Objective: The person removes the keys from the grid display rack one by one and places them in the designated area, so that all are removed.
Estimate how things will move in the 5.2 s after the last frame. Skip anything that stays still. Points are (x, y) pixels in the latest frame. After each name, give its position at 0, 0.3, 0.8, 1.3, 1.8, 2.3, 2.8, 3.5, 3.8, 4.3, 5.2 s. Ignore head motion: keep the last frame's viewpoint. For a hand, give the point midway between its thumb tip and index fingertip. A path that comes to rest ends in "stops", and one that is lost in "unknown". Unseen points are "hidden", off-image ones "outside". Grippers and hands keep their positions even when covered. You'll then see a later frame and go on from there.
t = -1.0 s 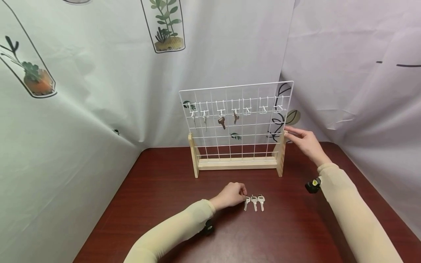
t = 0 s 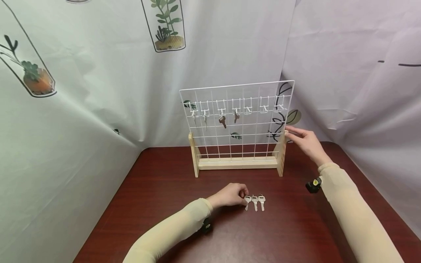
left hand: (245, 202) (246, 203) (247, 203) (247, 202) (240, 185) (235, 154) (234, 132) (234, 120) (235, 118) (240, 118) (232, 119)

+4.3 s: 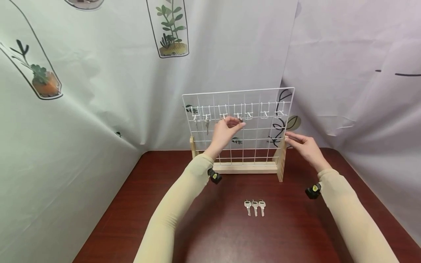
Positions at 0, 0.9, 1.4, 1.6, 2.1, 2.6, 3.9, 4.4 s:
silver key: (240, 121) (237, 124) (232, 127) (231, 127) (234, 128) (235, 129) (232, 166) (232, 178)
left hand: (241, 122) (233, 123) (229, 123) (229, 123) (231, 123) (231, 123) (230, 162) (228, 175)

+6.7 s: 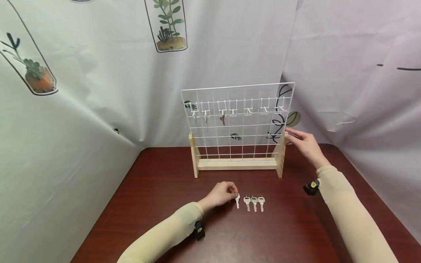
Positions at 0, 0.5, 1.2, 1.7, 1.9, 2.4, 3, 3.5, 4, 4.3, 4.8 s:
left hand: (234, 198) (236, 198) (237, 200) (238, 202) (238, 201) (238, 202) (239, 202) (235, 198) (228, 186) (222, 176) (218, 156)

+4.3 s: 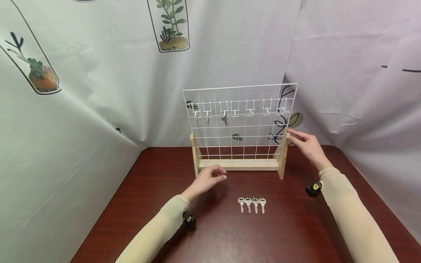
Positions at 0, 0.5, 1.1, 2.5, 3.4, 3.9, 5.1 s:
left hand: (223, 177) (220, 157) (214, 139) (213, 122) (222, 119) (222, 117) (223, 115)

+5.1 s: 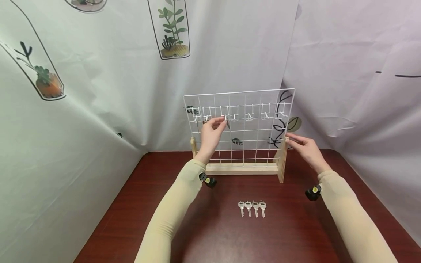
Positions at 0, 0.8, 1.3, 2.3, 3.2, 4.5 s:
silver key: (227, 123) (231, 125) (229, 125) (231, 134) (222, 160) (224, 187)
left hand: (223, 120) (224, 121) (223, 122) (225, 129) (217, 157) (220, 184)

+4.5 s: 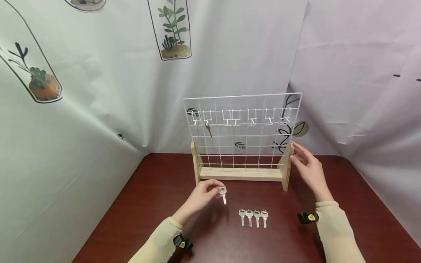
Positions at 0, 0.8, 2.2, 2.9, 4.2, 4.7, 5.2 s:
silver key: (224, 194) (230, 209) (234, 213) stops
left hand: (219, 191) (227, 206) (231, 210) stops

